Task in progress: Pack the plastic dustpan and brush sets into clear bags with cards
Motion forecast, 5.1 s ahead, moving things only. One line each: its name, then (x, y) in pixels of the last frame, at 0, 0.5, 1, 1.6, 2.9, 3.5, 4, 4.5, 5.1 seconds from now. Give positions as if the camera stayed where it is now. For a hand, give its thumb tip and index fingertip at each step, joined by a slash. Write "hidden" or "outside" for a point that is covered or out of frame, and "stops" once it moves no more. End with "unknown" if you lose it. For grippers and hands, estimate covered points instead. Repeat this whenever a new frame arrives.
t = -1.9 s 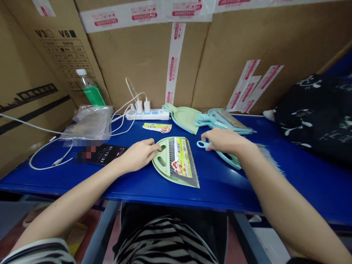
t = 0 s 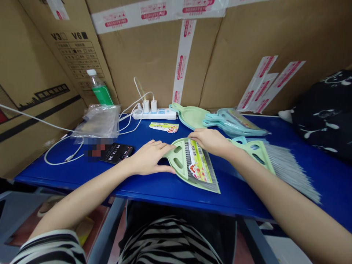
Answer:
green dustpan and brush set with card: (190, 163) (189, 161) (190, 160) (195, 152) (194, 155) (193, 158) (185, 156) (187, 149) (186, 154)
clear plastic bag: hidden hidden (100, 124) (122, 134) (144, 145) (147, 144) (146, 146) stops
left hand: (176, 173)/(176, 149) (151, 135)/(152, 133) (120, 129)/(121, 132) (142, 144)/(149, 137) (154, 148)/(152, 151) (150, 141)/(151, 140) (153, 144)/(158, 141) (155, 148)/(158, 152) (167, 170)/(161, 149)
right hand: (193, 138)/(188, 142) (194, 136)/(189, 141) (200, 139)/(192, 142) (206, 135)/(202, 136) (209, 138)/(206, 142) (210, 140)/(210, 143) (201, 140)/(197, 143) (209, 134)/(202, 136) (204, 138)/(198, 140)

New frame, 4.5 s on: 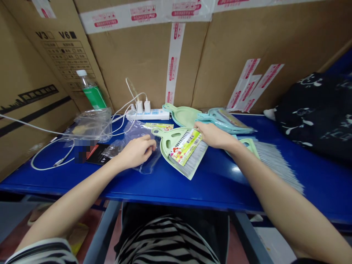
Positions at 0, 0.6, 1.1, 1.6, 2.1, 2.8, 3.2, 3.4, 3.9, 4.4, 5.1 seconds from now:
green dustpan and brush set with card: (180, 148) (179, 153) (175, 156) (177, 156) (174, 159) (168, 160) (165, 157) (164, 154) (162, 152) stops
clear plastic bag: (140, 147) (141, 148) (144, 149) (141, 152) (147, 156) (150, 156) (152, 155) (152, 155) (154, 155) (159, 156) (164, 158)
left hand: (148, 149)/(151, 153) (160, 171)/(155, 150) (165, 172)/(161, 156) (123, 136)/(127, 131) (137, 138)/(142, 128) (136, 140)/(143, 132) (132, 139)/(140, 131) (131, 139)/(139, 132) (130, 137)/(137, 139) (129, 136)/(135, 138) (126, 135)/(134, 135)
right hand: (200, 133)/(194, 136) (196, 137)/(191, 139) (188, 140)/(186, 141) (189, 138)/(187, 140) (185, 138)/(186, 141) (181, 139)/(182, 143) (180, 138)/(183, 140) (179, 140)/(180, 139) (181, 146)/(175, 138) (183, 150)/(178, 138) (187, 154)/(187, 142)

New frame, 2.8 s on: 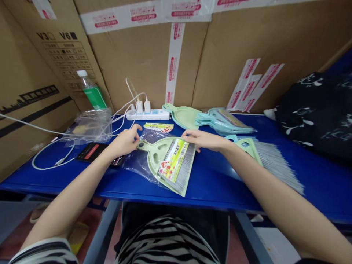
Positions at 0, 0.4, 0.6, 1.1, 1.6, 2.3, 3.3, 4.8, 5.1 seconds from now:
green dustpan and brush set with card: (168, 160) (165, 156) (164, 154) (162, 152) (161, 152) (159, 153) (163, 149) (171, 148) (171, 147)
clear plastic bag: (150, 156) (152, 155) (152, 155) (154, 155) (159, 156) (164, 158) (170, 159) stops
left hand: (136, 140)/(143, 132) (132, 139)/(140, 131) (131, 138)/(139, 132) (130, 137)/(137, 138) (129, 136)/(135, 138) (126, 135)/(134, 135) (158, 173)/(163, 179) (157, 160)/(154, 165) (156, 157)/(158, 161)
right hand: (181, 139)/(182, 143) (180, 138)/(183, 140) (179, 139)/(180, 139) (181, 146)/(175, 138) (183, 150)/(178, 138) (187, 154)/(187, 142) (189, 145)/(185, 149) (192, 165)/(190, 168) (191, 163)/(187, 167)

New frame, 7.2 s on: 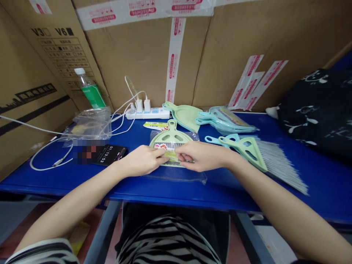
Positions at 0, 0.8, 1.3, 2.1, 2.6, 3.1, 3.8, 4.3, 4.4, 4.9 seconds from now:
left hand: (161, 161)/(165, 160) (159, 163)/(162, 168) (162, 169)/(160, 173) (154, 181)/(162, 173) (165, 170)/(166, 171) (172, 175)/(172, 161) (162, 166)/(169, 165) (160, 186)/(162, 172) (157, 177)/(162, 173) (160, 158)/(158, 164)
right hand: (185, 164)/(187, 164) (190, 165)/(171, 169) (187, 165)/(172, 172) (193, 174)/(189, 168) (191, 163)/(191, 166) (190, 162)/(192, 165) (190, 164)/(191, 169) (191, 168)/(191, 164) (191, 168)/(191, 165) (192, 170)/(192, 170)

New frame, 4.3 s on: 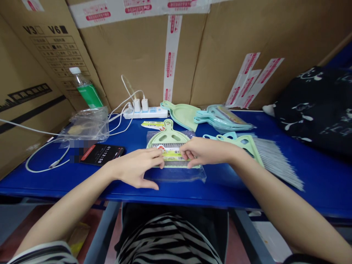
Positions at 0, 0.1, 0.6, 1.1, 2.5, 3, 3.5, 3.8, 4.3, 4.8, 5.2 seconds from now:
left hand: (158, 186)/(161, 172) (156, 177)/(160, 173) (158, 158)/(156, 164) (160, 160)/(155, 166) (152, 154)/(156, 155) (149, 153)/(153, 154) (145, 154)/(149, 151) (144, 154)/(149, 152) (145, 152)/(149, 152) (145, 150)/(150, 152) (146, 150)/(149, 150)
right hand: (189, 167)/(189, 163) (189, 167)/(189, 164) (190, 169)/(191, 169) (189, 163)/(190, 168) (195, 156)/(187, 154) (197, 155)/(190, 155) (196, 156)/(193, 154) (199, 155)/(193, 155) (197, 151)/(193, 154) (196, 150)/(190, 149) (194, 149)/(189, 149)

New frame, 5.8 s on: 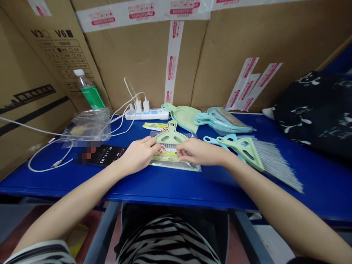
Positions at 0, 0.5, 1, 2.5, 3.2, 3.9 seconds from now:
left hand: (153, 151)/(156, 153) (163, 165)/(172, 161) (164, 166)/(173, 160) (149, 151)/(147, 150) (148, 151)/(149, 150) (147, 153)/(150, 152)
right hand: (178, 160)/(185, 161) (182, 155)/(179, 156) (181, 156)/(182, 153) (195, 157)/(191, 155) stops

